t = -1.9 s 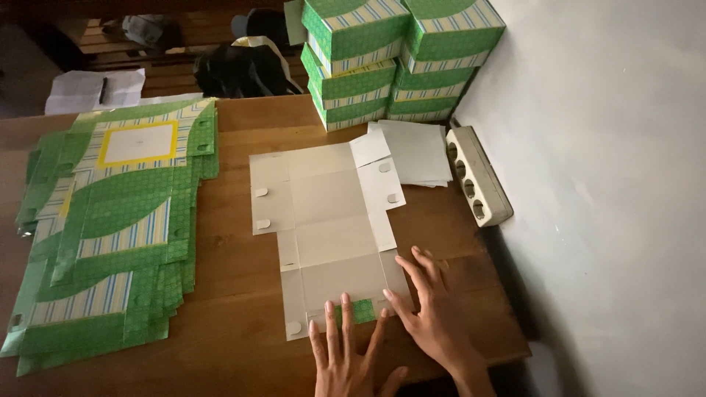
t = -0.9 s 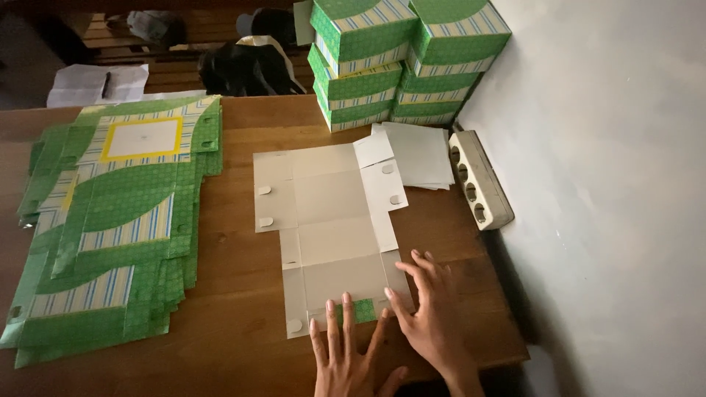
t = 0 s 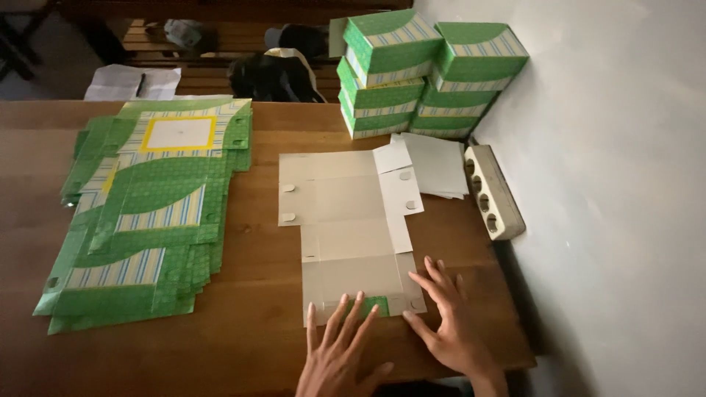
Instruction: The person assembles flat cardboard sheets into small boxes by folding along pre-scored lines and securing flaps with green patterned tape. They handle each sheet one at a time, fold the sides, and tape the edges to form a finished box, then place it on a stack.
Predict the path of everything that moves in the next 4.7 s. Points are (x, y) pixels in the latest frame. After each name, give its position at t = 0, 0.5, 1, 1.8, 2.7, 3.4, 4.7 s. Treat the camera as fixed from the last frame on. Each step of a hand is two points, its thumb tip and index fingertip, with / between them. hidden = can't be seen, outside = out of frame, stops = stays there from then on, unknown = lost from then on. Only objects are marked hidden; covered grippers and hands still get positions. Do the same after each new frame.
left hand: (393, 365)/(377, 306) (337, 351)/(331, 310) (321, 314)/(326, 306) (328, 299)/(325, 279) (330, 321)/(328, 281) (340, 333)/(330, 308) (325, 331)/(334, 328)
right hand: (405, 312)/(407, 274) (389, 316)/(367, 284) (342, 315)/(363, 273) (343, 313)/(362, 274) (345, 316)/(362, 277) (364, 311)/(362, 281) (427, 306)/(408, 295)

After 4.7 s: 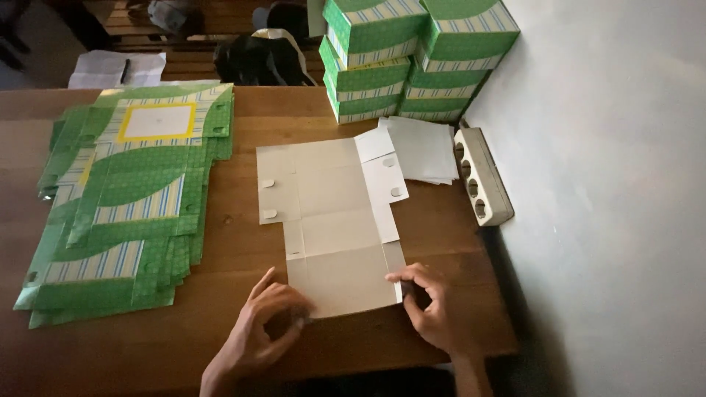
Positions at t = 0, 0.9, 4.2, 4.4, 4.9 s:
flat cardboard box blank, green patterned outside and plain inside: (336, 226) (379, 264) outside outside (366, 347)
left hand: (301, 320)/(310, 317) (348, 334)/(364, 292) outside outside/(216, 390) (353, 352)/(361, 339)
right hand: (407, 293)/(387, 282) (394, 299)/(374, 287) (424, 384)/(422, 366) (424, 363)/(421, 342) (434, 356)/(441, 377)

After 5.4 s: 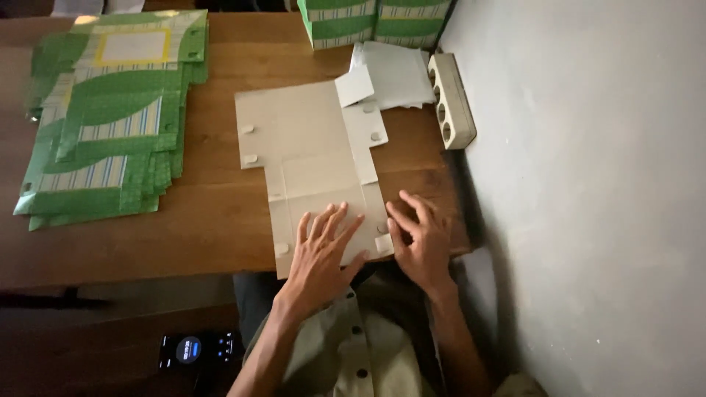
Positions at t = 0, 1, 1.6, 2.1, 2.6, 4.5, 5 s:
flat cardboard box blank, green patterned outside and plain inside: (320, 176) (313, 182) (314, 193) (309, 178) (303, 130) (297, 90) (299, 90)
left hand: (368, 255)/(361, 219) (375, 264)/(359, 205) (365, 275)/(351, 192) (367, 278)/(362, 213) (351, 264)/(347, 198) unknown
right hand: (389, 220)/(386, 205) (378, 233)/(382, 229) (367, 231)/(368, 210) (366, 233)/(360, 222) (361, 223)/(353, 201) (359, 200)/(350, 187) (358, 197)/(350, 183)

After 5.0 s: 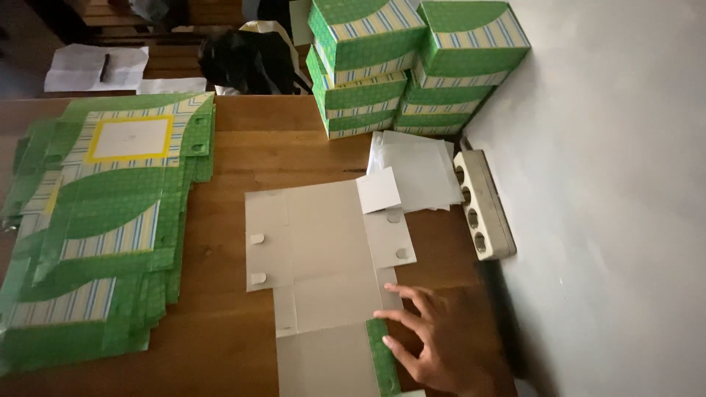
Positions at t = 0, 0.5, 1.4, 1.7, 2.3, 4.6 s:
right hand: (385, 338)/(376, 318) (387, 347)/(376, 322) (387, 371)/(387, 315) (382, 335)/(391, 295) (383, 373)/(385, 305) (366, 366)/(336, 331)

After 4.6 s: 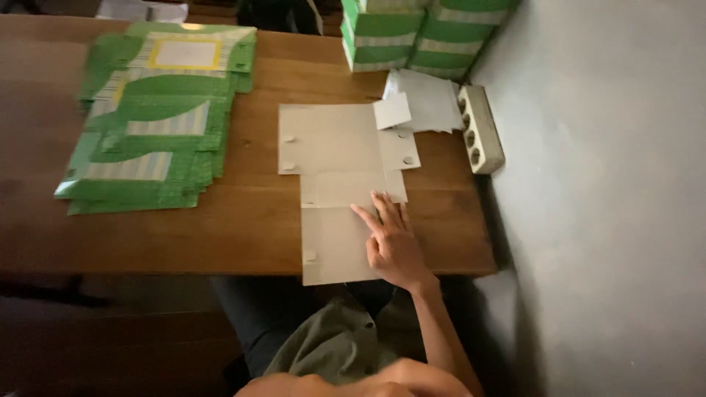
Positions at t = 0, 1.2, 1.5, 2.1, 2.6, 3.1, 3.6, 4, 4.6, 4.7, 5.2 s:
left hand: (427, 396)/(460, 388) (322, 257)/(298, 222) (331, 257)/(303, 238) (336, 264)/(338, 237) (316, 214)/(319, 192) (323, 234)/(316, 185) (324, 261)/(318, 186) (326, 245)/(318, 185) (324, 242)/(317, 187) (326, 254)/(319, 188) (327, 273)/(322, 186)
right hand: (375, 236)/(352, 206) (376, 239)/(353, 208) (373, 239)/(353, 207) (344, 248)/(332, 217) (343, 256)/(328, 231) stops

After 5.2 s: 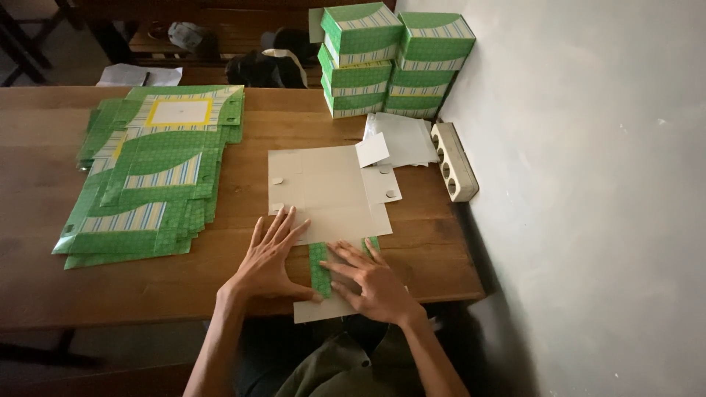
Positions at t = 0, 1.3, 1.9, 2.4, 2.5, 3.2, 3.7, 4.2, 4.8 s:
flat cardboard box blank, green patterned outside and plain inside: (338, 227) (339, 250) (350, 287) (353, 297) stops
left hand: (318, 306)/(310, 222) (310, 304)/(305, 295) (268, 265)/(261, 283) (332, 239)/(315, 199) (352, 258)/(348, 214) (376, 235)/(373, 208) (374, 244)/(369, 220) (376, 246)/(371, 208) (376, 245)/(371, 208)
right hand: (330, 284)/(319, 266) (404, 262)/(393, 258) (427, 235)/(439, 246) (384, 231)/(387, 232) (383, 232)/(387, 232) (382, 226)/(382, 222) (382, 209)/(388, 200) (381, 233)/(382, 191) (381, 238)/(380, 190)

